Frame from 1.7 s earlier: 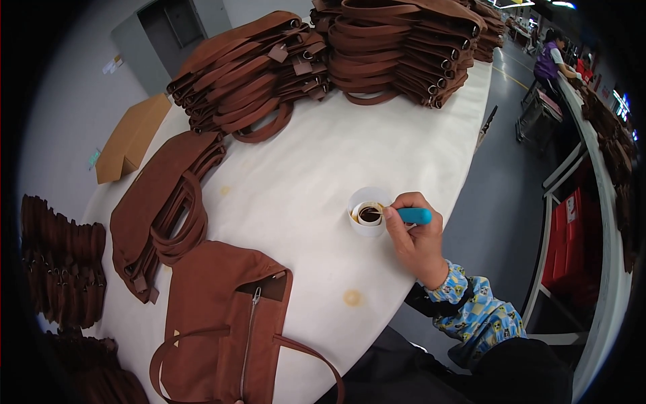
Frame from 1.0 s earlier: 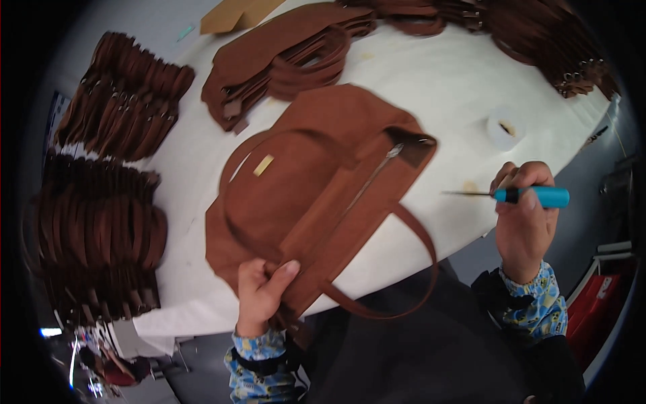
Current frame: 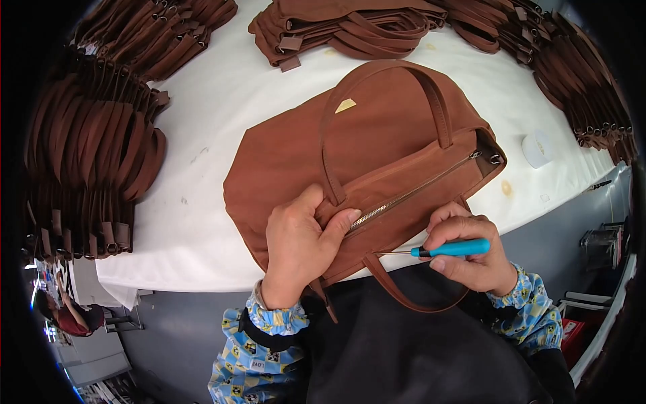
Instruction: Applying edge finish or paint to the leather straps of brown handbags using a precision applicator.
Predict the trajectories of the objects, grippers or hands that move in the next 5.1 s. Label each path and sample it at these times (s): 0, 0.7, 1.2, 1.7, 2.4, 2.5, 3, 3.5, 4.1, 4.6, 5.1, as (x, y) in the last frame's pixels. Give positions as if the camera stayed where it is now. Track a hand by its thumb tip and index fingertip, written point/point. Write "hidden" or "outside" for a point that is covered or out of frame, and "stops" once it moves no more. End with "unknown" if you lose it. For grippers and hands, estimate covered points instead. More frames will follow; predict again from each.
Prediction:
brown zippered handbag: (363, 170) (364, 170) (364, 169) (366, 176) (392, 161) (398, 161) (393, 141) (377, 147) (380, 153) (375, 154) (363, 157)
blue-handled needle applicator: (436, 249) (436, 250) (436, 249) (449, 291) (504, 331) (504, 333) (469, 306) (519, 251) (565, 180) (556, 175) (555, 172)
left hand: (354, 213)/(319, 223) (354, 213)/(321, 223) (352, 212)/(319, 222) (350, 212)/(324, 214) (332, 241)/(351, 238) (328, 234)/(347, 230) (355, 239)/(354, 217) (346, 249)/(343, 217) (313, 264)/(311, 243) (304, 277)/(305, 250) (291, 276)/(289, 245)
right hand: (432, 268)/(429, 248) (432, 266)/(430, 249) (431, 264)/(430, 247) (443, 302)/(451, 294) (468, 352)/(511, 351) (469, 361)/(510, 358) (448, 333)/(477, 321) (499, 278)/(524, 255) (565, 170)/(561, 172) (552, 161)/(552, 166) (551, 159)/(551, 166)

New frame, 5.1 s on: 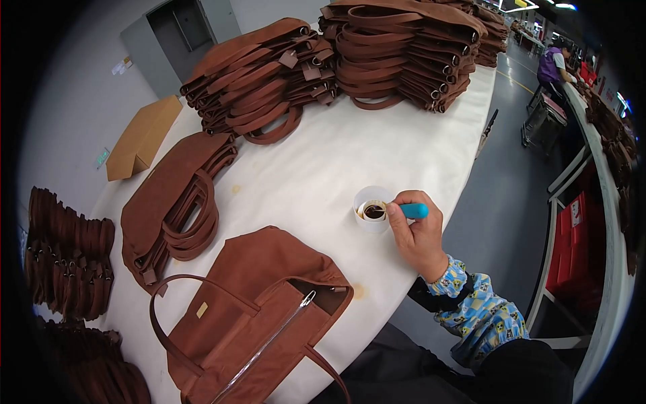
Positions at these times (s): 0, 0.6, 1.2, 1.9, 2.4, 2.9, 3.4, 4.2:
brown zippered handbag: (250, 320) (250, 324) (240, 341) (243, 337) (240, 341) (242, 338) (243, 337) (245, 335)
blue-handled needle applicator: (403, 210) (424, 233) (299, 391) (300, 388) (301, 385) (300, 385) (306, 380) (307, 381)
left hand: outside/(247, 403) outside/(245, 393) (291, 398)/(283, 382) (296, 396)/(286, 377) (293, 397)/(288, 383) stops
right hand: (389, 204)/(396, 207) (425, 224)/(420, 221) (307, 401)/(291, 389) unknown

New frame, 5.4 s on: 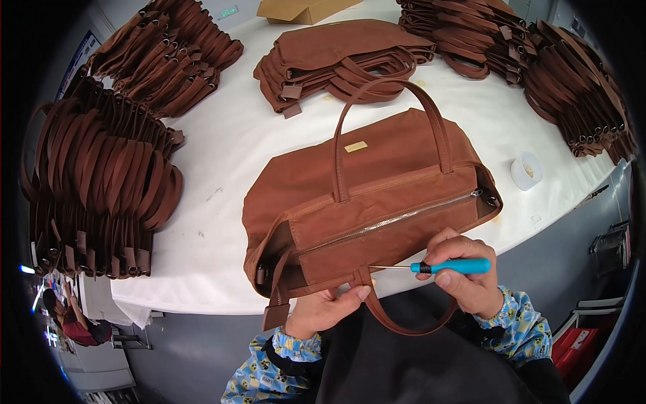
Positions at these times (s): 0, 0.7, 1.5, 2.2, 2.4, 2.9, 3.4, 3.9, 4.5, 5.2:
brown zippered handbag: (370, 197) (371, 198) (372, 199) (370, 198) (371, 198) (372, 196) (365, 196) (338, 193) (339, 194) (364, 188)
blue-handled needle applicator: (436, 267) (435, 268) (426, 275) (424, 274) (423, 274) (435, 252) (470, 238) (470, 226) (456, 263) (564, 197)
left hand: (363, 291)/(366, 273) (361, 293)/(364, 274) (364, 292)/(368, 277) (364, 291)/(368, 276) (364, 290)/(369, 275) (363, 288)/(366, 271) (356, 286)/(355, 262) (328, 265)/(333, 262) (370, 293)/(371, 276) (366, 292)/(361, 294)
right hand: (433, 279)/(428, 262) (433, 282)/(426, 265) (420, 292)/(416, 270) unknown

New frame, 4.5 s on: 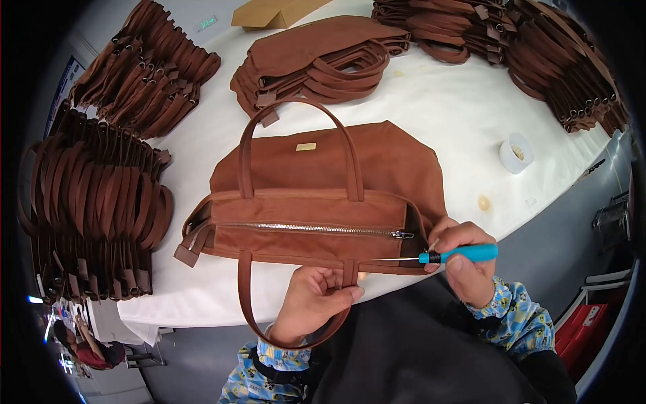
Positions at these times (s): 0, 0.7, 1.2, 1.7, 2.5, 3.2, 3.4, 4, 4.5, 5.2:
brown zippered handbag: (318, 197) (343, 188) (349, 190) (347, 191) (332, 187) (324, 195) stops
blue-handled needle applicator: (442, 257) (557, 174) (541, 169) (536, 168) (548, 174) (454, 255) (444, 259) stops
left hand: (360, 293)/(360, 276) (355, 293)/(349, 295) (353, 285)/(339, 291) (351, 286)/(339, 293) (345, 294)/(331, 295) (371, 291)/(372, 267) (376, 290)/(375, 271) stops
right hand: (446, 265)/(437, 251) (559, 162)/(554, 167) (531, 155)/(534, 162) (525, 155)/(531, 162) (551, 163)/(545, 168) (449, 259)/(451, 248) (435, 264)/(440, 252) (425, 264)/(434, 249) stops

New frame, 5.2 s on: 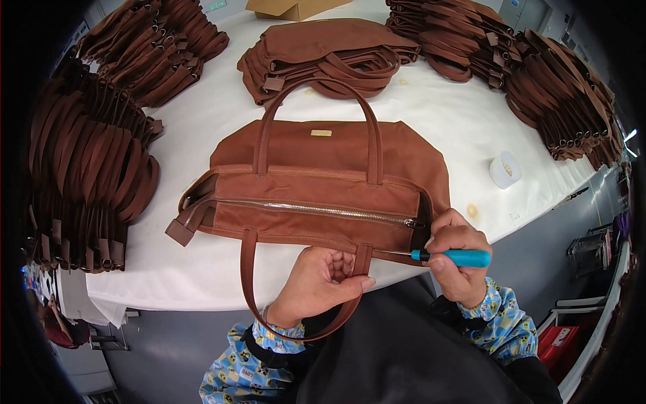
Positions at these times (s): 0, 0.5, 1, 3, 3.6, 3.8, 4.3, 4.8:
blue-handled needle applicator: (436, 257) (436, 257) hidden (431, 250) (423, 252) (424, 253) (424, 253) (432, 252)

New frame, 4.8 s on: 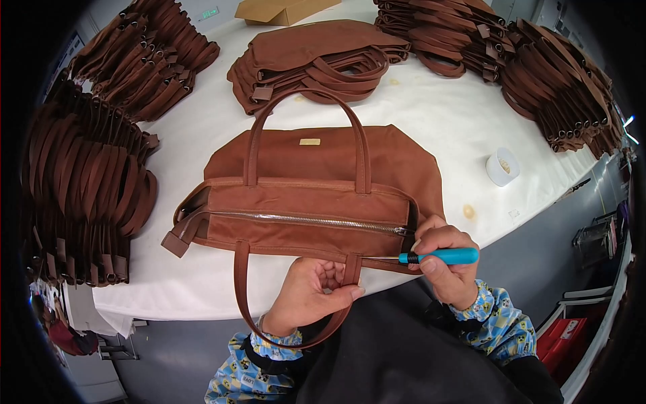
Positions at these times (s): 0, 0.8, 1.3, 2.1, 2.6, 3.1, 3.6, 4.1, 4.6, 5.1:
blue-handled needle applicator: (424, 258) (426, 256) (428, 256) (471, 195) (468, 201) (468, 203) (474, 206) (477, 197) stops
right hand: (417, 263)/(419, 251) (420, 259)/(420, 250) (429, 258)/(425, 247) (486, 182)/(474, 190) (485, 186)/(474, 195) (485, 187)/(474, 196) (489, 189)/(478, 199) (491, 182)/(479, 191) stops

